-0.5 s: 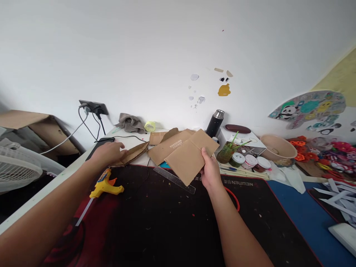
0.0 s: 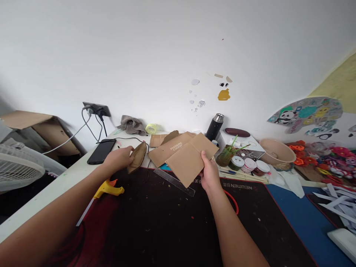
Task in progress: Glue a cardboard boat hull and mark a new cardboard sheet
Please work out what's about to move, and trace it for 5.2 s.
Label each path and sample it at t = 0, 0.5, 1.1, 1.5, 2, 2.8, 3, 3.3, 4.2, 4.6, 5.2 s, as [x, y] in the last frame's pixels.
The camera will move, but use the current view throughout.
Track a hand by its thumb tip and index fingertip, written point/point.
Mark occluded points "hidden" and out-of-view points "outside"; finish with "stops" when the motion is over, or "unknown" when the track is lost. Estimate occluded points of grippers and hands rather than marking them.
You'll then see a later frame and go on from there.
plain rectangular cardboard sheet: [191, 158] [201, 154] [191, 164] [198, 165] [206, 164] [201, 161] [195, 158] [190, 155] [164, 132] [161, 132] [148, 126]
clear plastic ruler: [175, 182] [175, 182] [175, 182] [175, 182] [175, 182] [175, 182] [175, 182] [175, 182] [175, 182] [170, 177] [187, 153]
left hand: [133, 156]/[134, 152] [138, 150]/[135, 143] [180, 196]/[179, 198] [195, 190]/[192, 210] [209, 202]/[209, 204] [197, 193]/[195, 199] [189, 177]/[186, 189] [184, 167]/[180, 179] [156, 148]/[155, 152] [152, 145]/[153, 146] [144, 141]/[144, 144]
right hand: [201, 149]/[200, 154] [211, 148]/[209, 151] [202, 149]/[198, 151] [208, 148]/[195, 156] [212, 147]/[202, 157] [212, 146]/[199, 155] [210, 147]/[202, 151] [207, 148]/[201, 153] [182, 158]/[181, 169] [169, 183]/[173, 178] [188, 156]/[185, 162]

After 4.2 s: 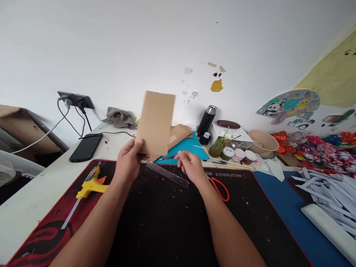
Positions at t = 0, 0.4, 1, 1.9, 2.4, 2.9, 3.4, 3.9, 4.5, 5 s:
plain rectangular cardboard sheet: [156, 124] [152, 125] [138, 118] [173, 140] [169, 137] stops
clear plastic ruler: [167, 175] [163, 170] [180, 145] [172, 155] [171, 153] stops
left hand: [148, 141]/[147, 145] [144, 138]/[144, 140] [134, 134]/[134, 138] [164, 150]/[164, 150] [162, 148]/[161, 148] stops
right hand: [176, 151]/[175, 162] [163, 176]/[166, 171] [182, 148]/[178, 155] [173, 156]/[177, 159] [178, 150]/[183, 159] [180, 148]/[186, 159] [182, 148]/[188, 159] [183, 147]/[189, 159] [183, 147]/[189, 159] [181, 150]/[181, 154]

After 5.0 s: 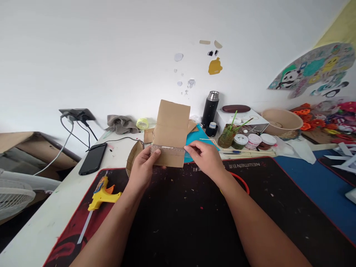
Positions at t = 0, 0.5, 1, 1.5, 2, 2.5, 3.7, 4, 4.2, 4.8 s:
plain rectangular cardboard sheet: [171, 133] [168, 134] [168, 133] [169, 134] [171, 135] [171, 135] [171, 134] [170, 134] [171, 134] [148, 122]
clear plastic ruler: [176, 151] [176, 151] [176, 151] [177, 151] [179, 151] [179, 150] [178, 151] [178, 151] [178, 151] [163, 141]
left hand: [163, 149]/[164, 148] [160, 148]/[163, 146] [160, 147]/[162, 146] [162, 149]/[165, 146] [164, 149]/[166, 144] [164, 149]/[166, 146] [163, 150]/[165, 148] [163, 149]/[164, 147] [163, 149]/[164, 147] [145, 143]/[145, 142]
right hand: [185, 146]/[187, 151] [186, 145]/[189, 152] [188, 144]/[192, 154] [190, 143]/[193, 153] [190, 143]/[195, 153] [189, 143]/[195, 153] [188, 145]/[189, 152] [187, 145]/[189, 152] [187, 145]/[189, 153] [200, 133]/[199, 142]

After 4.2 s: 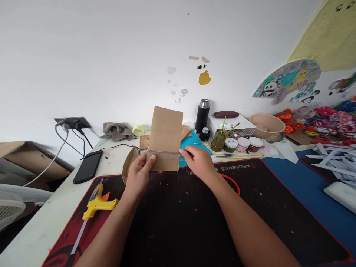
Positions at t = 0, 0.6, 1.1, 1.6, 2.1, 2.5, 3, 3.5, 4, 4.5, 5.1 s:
plain rectangular cardboard sheet: [165, 139] [144, 129] [140, 131] [149, 133] [145, 133] [140, 131] [143, 132] [146, 134] [153, 136] [140, 131] [141, 147]
clear plastic ruler: [172, 156] [157, 146] [154, 145] [162, 148] [160, 147] [155, 145] [158, 146] [160, 147] [164, 149] [179, 143] [166, 145]
red pencil: hidden [177, 158] [173, 159] [179, 155] [178, 157] [181, 155] [177, 180] [186, 158] [193, 151] [203, 146] [196, 153]
left hand: [157, 154]/[159, 153] [140, 149]/[140, 148] [136, 148]/[138, 147] [141, 150]/[147, 148] [139, 149]/[145, 149] [134, 148]/[140, 148] [137, 149]/[143, 148] [140, 149]/[144, 148] [147, 150]/[149, 149] [145, 151]/[141, 149] [166, 158]/[165, 162]
right hand: [180, 150]/[183, 157] [192, 138]/[191, 146] [180, 160]/[180, 159] [178, 155]/[174, 149] [181, 161]/[181, 160] [183, 163]/[186, 163] [176, 182]/[179, 183] [182, 160]/[184, 158] [184, 142]/[183, 149] [199, 138]/[197, 146] [190, 143]/[184, 150]

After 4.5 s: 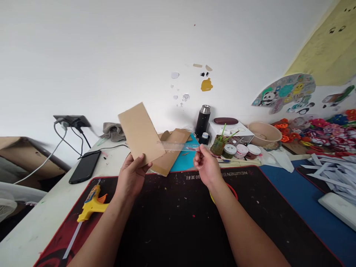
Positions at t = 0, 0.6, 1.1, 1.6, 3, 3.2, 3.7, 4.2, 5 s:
plain rectangular cardboard sheet: [141, 133] [142, 149] [145, 155] [159, 189] [164, 170] stops
clear plastic ruler: [179, 147] [167, 149] [161, 155] [173, 172] [172, 153] stops
red pencil: [203, 151] [197, 158] [194, 166] [209, 155] [197, 157] stops
left hand: [146, 154]/[141, 151] [166, 162]/[165, 166] [174, 167]/[175, 172] unknown
right hand: [200, 143]/[197, 151] [191, 148]/[184, 154] [187, 150]/[183, 156] [193, 149]/[193, 154] [193, 146]/[188, 155] [191, 147]/[187, 156] stops

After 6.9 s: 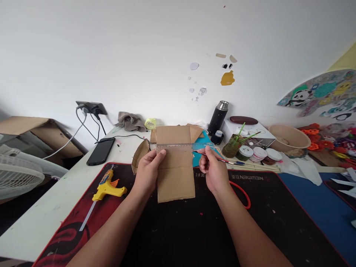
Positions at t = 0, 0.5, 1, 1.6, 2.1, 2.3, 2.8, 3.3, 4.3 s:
plain rectangular cardboard sheet: [175, 163] [171, 160] [174, 163] [182, 171] stops
clear plastic ruler: [184, 148] [180, 144] [186, 149] [194, 158] stops
red pencil: [210, 156] [209, 156] [208, 168] stops
left hand: [167, 150]/[169, 149] [162, 147]/[164, 146] [171, 151]/[172, 151] [182, 159]/[181, 159] [182, 159]/[179, 166] [182, 159]/[178, 167] [183, 160]/[182, 159] stops
right hand: [207, 143]/[200, 153] [208, 143]/[198, 154] [200, 155]/[189, 161] [202, 153]/[190, 159] [202, 152]/[191, 161] stops

